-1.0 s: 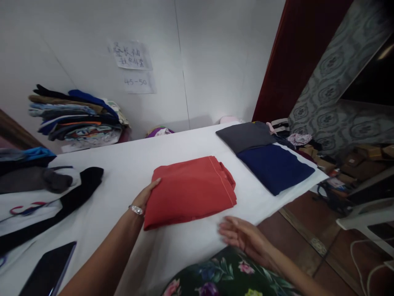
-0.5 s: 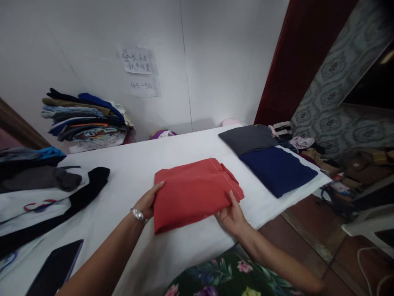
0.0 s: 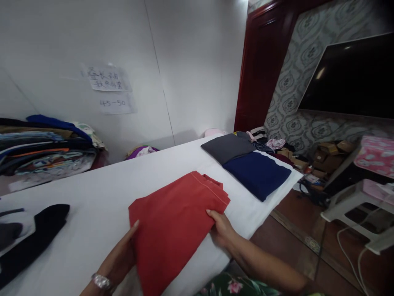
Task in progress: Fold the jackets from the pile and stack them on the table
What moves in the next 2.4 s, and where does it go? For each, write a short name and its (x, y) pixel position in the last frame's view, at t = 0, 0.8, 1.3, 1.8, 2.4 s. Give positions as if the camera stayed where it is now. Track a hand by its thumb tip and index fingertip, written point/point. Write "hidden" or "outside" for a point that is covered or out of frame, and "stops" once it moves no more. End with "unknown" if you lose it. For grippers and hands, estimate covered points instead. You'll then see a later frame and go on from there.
folded red jacket: (177, 226) (241, 167) (263, 165) stops
left hand: (147, 224)/(152, 220) (211, 161)/(214, 159) (244, 163)/(241, 167) (248, 168)/(243, 169) (246, 171)/(241, 173)
right hand: (207, 211)/(206, 207) (268, 161)/(265, 159) (279, 169)/(282, 167) (274, 175)/(277, 171) (279, 172)/(283, 164)

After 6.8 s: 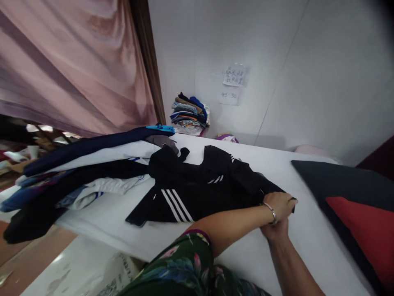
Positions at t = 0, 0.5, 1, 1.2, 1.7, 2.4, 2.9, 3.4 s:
black jacket with white stripes: hidden (208, 192) (206, 192) (212, 197) (221, 209) (208, 207) (206, 211) (214, 208)

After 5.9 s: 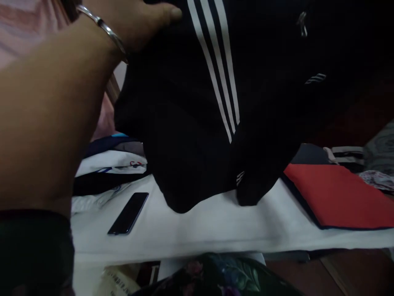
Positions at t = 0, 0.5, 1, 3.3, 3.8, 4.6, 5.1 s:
black jacket with white stripes: hidden hidden (234, 153) (220, 193) stops

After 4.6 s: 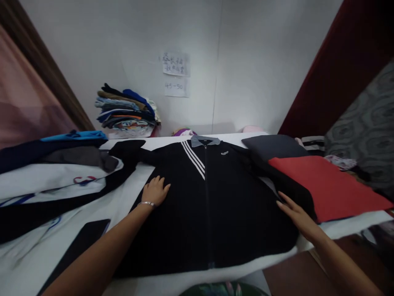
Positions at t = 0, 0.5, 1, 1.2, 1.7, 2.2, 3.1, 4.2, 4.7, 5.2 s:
left hand: (169, 184)/(164, 179) (168, 183)/(163, 178) (167, 184)/(162, 178) (166, 184)/(162, 178) (166, 184)/(161, 179) (165, 185)/(161, 180) (168, 185)/(163, 179) (150, 189)/(144, 188) (140, 216)/(136, 215) (128, 225)/(122, 220)
right hand: (280, 200)/(277, 191) (288, 176)/(287, 174) (310, 128)/(308, 128) (281, 137)/(279, 133) unknown

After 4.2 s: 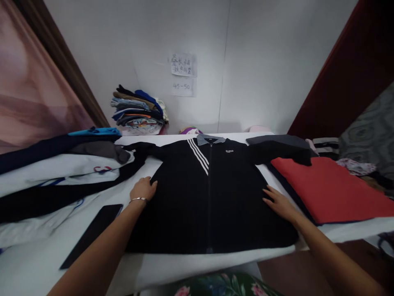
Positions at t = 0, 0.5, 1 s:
left hand: (156, 182)/(151, 180) (147, 204)/(143, 203) (136, 210)/(131, 207)

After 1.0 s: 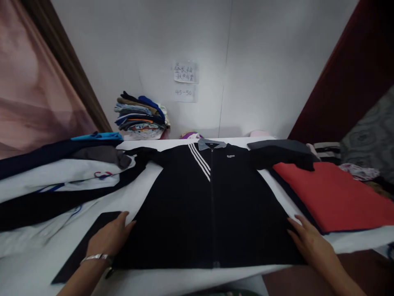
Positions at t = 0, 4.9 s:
black jacket with white stripes: (213, 202) (199, 200)
left hand: (136, 217)/(131, 213) (179, 111)/(180, 110)

